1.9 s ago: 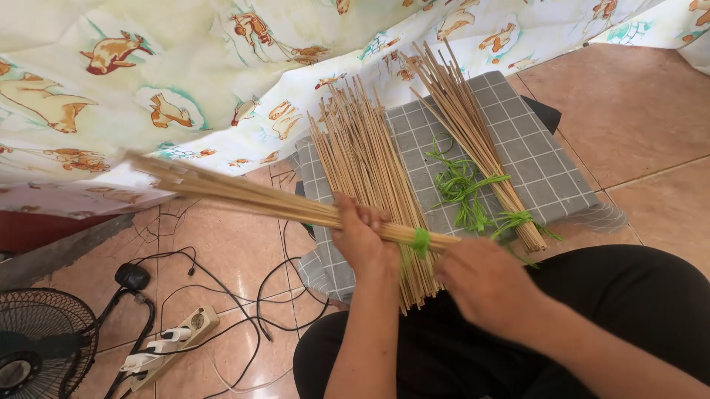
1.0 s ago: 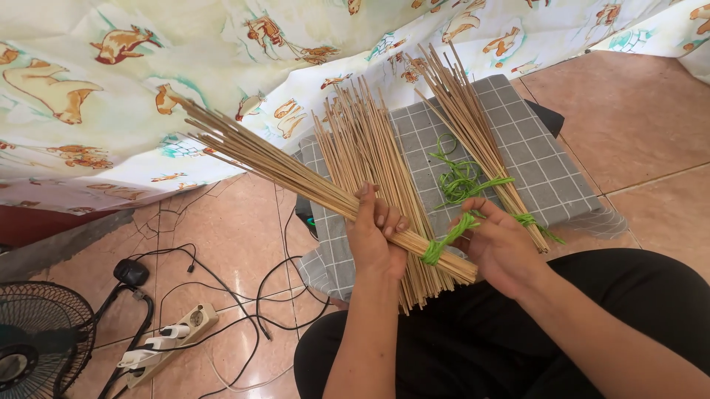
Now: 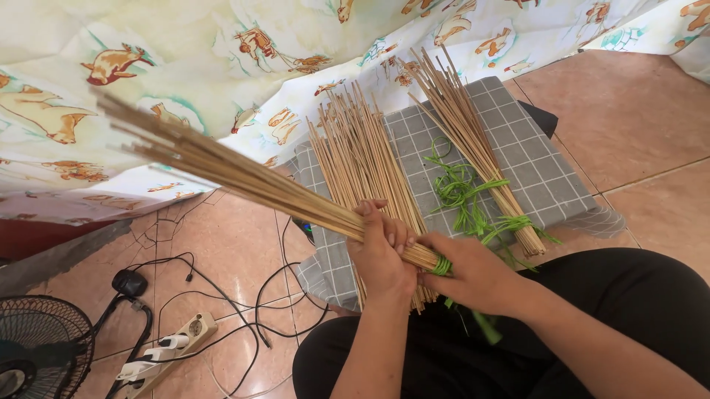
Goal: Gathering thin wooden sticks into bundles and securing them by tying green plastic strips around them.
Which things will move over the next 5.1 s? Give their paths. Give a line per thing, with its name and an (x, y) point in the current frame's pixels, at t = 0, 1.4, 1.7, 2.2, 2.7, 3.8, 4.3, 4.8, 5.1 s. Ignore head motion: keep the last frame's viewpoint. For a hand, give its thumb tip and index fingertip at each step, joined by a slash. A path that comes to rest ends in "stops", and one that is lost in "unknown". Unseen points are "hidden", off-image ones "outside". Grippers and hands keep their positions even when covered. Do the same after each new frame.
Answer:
bundle of thin wooden sticks: (305, 206) (378, 192) (376, 192) (376, 196) hidden hidden hidden hidden hidden
bundle of thin wooden sticks: (478, 153) (478, 153) (478, 153) (478, 153) (478, 153) (478, 153) (472, 160) (525, 139) (524, 138)
green plastic strip: (517, 223) (517, 223) (517, 223) (517, 223) (517, 223) (517, 223) (509, 232) (564, 215) (590, 223)
left hand: (361, 202)/(383, 204) (402, 201)/(371, 201) (386, 201)/(362, 192) (372, 205)/(347, 189) (365, 213)/(354, 209) (381, 206)/(346, 196) (381, 210)/(348, 200) (381, 210)/(349, 197) (411, 220)/(387, 187)
right hand: (419, 280)/(416, 251) (399, 268)/(407, 218) (404, 259)/(398, 224) (413, 250)/(394, 227) (426, 239)/(415, 223) (538, 185)/(537, 164) (500, 214)/(504, 182) (557, 198)/(557, 173) (582, 205)/(569, 167)

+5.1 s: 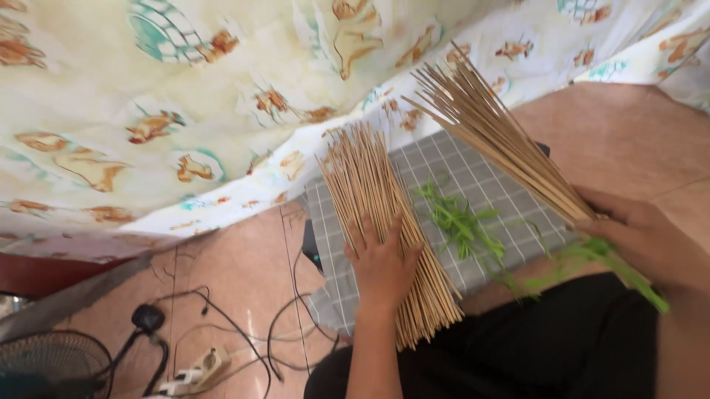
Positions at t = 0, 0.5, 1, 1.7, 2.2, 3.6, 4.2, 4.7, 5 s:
bundle of thin wooden sticks: (527, 166) (518, 171) (558, 170) (444, 200) (348, 219) (329, 221) (323, 222) (324, 212) (335, 216)
green plastic strip: (596, 248) (564, 239) (630, 258) (527, 294) (443, 287) (447, 283) (437, 277) (444, 286) (442, 286)
left hand: (421, 244)/(397, 213) (472, 250)/(468, 217) (457, 238)/(433, 209) (484, 256)/(474, 234) (404, 233)/(405, 236) (401, 232)/(404, 242) (380, 225)/(401, 245) (388, 226)/(397, 239) (390, 229)/(406, 250)
right hand: (587, 231)/(572, 193) (558, 223)/(549, 181) (635, 234)/(606, 178) (522, 271)/(505, 228) (499, 250)/(502, 240) (461, 279)/(457, 275) (449, 302)/(447, 297) (451, 287)/(447, 288) (448, 295)/(448, 297)

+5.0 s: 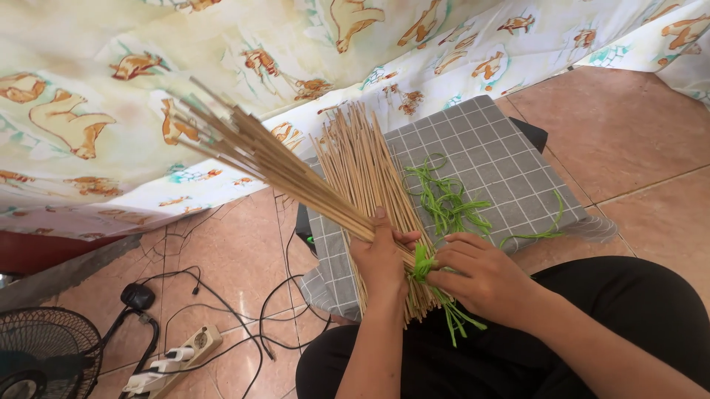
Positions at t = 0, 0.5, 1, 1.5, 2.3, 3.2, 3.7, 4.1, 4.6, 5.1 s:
bundle of thin wooden sticks: (316, 197) (332, 178) (333, 189) (307, 213) (260, 225) (232, 246) (355, 223) (337, 215) (339, 220) hidden
green plastic strip: (425, 266) (421, 275) (445, 273) (431, 261) (433, 233) (498, 190) hidden hidden hidden hidden
left hand: (373, 210)/(389, 231) (385, 206)/(391, 215) (384, 203)/(390, 207) (350, 208)/(359, 205) (345, 208)/(364, 212) (290, 224)/(313, 239) (378, 224)/(373, 232) (348, 234)/(321, 211) (350, 230)/(330, 231) (336, 237)/(319, 224)
right hand: (431, 275)/(430, 277) (453, 249)/(451, 250) (490, 248)/(449, 259) (486, 196)/(447, 197) (481, 213)/(463, 225) (473, 193)/(481, 172) (456, 207)/(465, 173) (454, 217)/(459, 182) (454, 216)/(458, 185) (466, 208)/(474, 180)

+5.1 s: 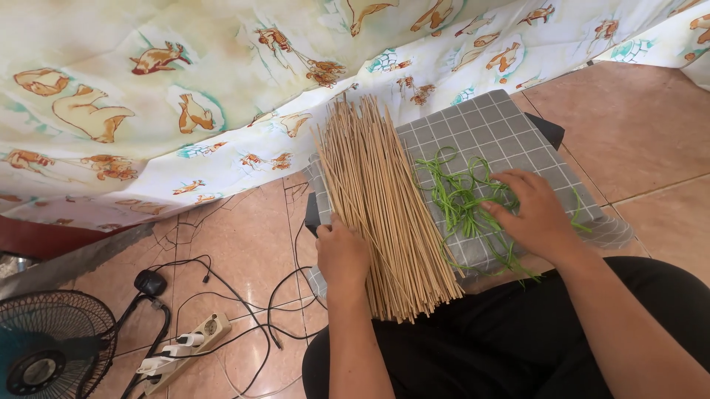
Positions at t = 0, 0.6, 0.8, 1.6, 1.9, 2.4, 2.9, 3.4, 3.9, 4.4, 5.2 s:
bundle of thin wooden sticks: hidden hidden hidden hidden hidden hidden (355, 212) (355, 214) (354, 213) (349, 220) (330, 178)
tangle of green plastic strips: (460, 196) (460, 196) (460, 196) (492, 195) (498, 188) (492, 187) stops
left hand: (350, 230)/(333, 218) (356, 223)/(342, 208) (352, 226)/(342, 208) (362, 213)/(347, 210) (359, 217)/(339, 217) (372, 229)/(346, 226) (365, 227)/(352, 220) (368, 216)/(347, 212) (365, 223)/(348, 211) (354, 212)/(351, 204) (395, 204)/(384, 193)
right hand: (484, 206)/(493, 178) (484, 210)/(491, 183) (484, 213)/(487, 185) (455, 217)/(440, 199) (458, 208)/(451, 185) (469, 217)/(464, 195) (467, 219)/(464, 199) (464, 225)/(460, 205) (463, 232)/(459, 210) (461, 233)/(456, 211) (431, 286)/(420, 237)

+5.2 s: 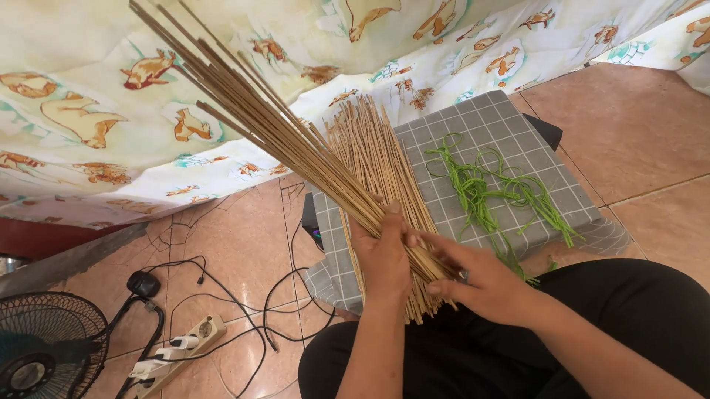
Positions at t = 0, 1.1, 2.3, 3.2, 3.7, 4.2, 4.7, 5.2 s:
bundle of thin wooden sticks: (327, 177) (267, 144) (365, 131) (355, 131) (406, 141) (321, 158) (321, 158) (342, 127)
green plastic strip: hidden hidden (409, 168) (511, 184) (454, 219) (471, 222) (486, 224) (501, 226)
left hand: (393, 204)/(382, 192) (332, 190)/(327, 190) (404, 185)/(401, 178) (383, 199)/(382, 218) (430, 218)/(423, 242) (389, 193)/(407, 192) (410, 199)/(427, 211) (450, 186)/(455, 190)
right hand: (428, 287)/(418, 237) (478, 214)/(477, 199) (427, 163)/(419, 155) unknown

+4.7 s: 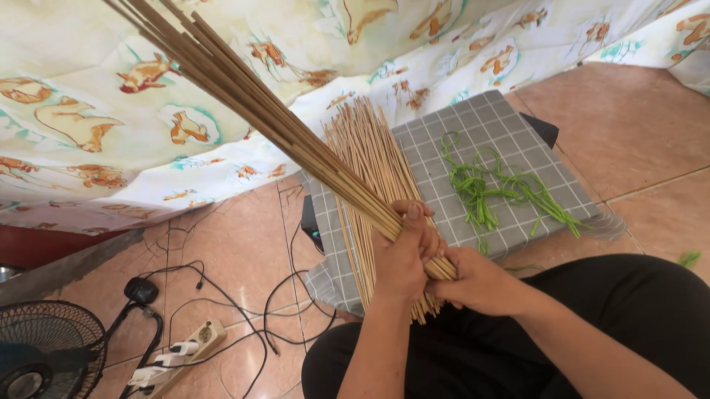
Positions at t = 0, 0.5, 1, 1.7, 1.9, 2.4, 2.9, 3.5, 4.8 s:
bundle of thin wooden sticks: (322, 163) (343, 132) (425, 135) (362, 170) (361, 232) (327, 290) (381, 294) (407, 304) (372, 304)
green plastic strip: (489, 226) (503, 228) (490, 225) (479, 221) (476, 219) (528, 195) (502, 229) (516, 232) (575, 308)
left hand: (413, 202)/(430, 215) (453, 189)/(458, 193) (473, 194)/(475, 220) (478, 237)/(388, 193) (475, 270)/(468, 229) (443, 269)/(418, 247) (446, 291)/(442, 275) (483, 316)/(463, 309) (485, 289)/(473, 296)
right hand: (431, 290)/(426, 285) (527, 196)/(512, 189) (497, 220)/(492, 206) (467, 264)/(480, 269) (467, 281)/(472, 273) (511, 270)/(484, 200) (539, 220)/(485, 216) (542, 228)/(516, 186) (538, 273)/(520, 261)

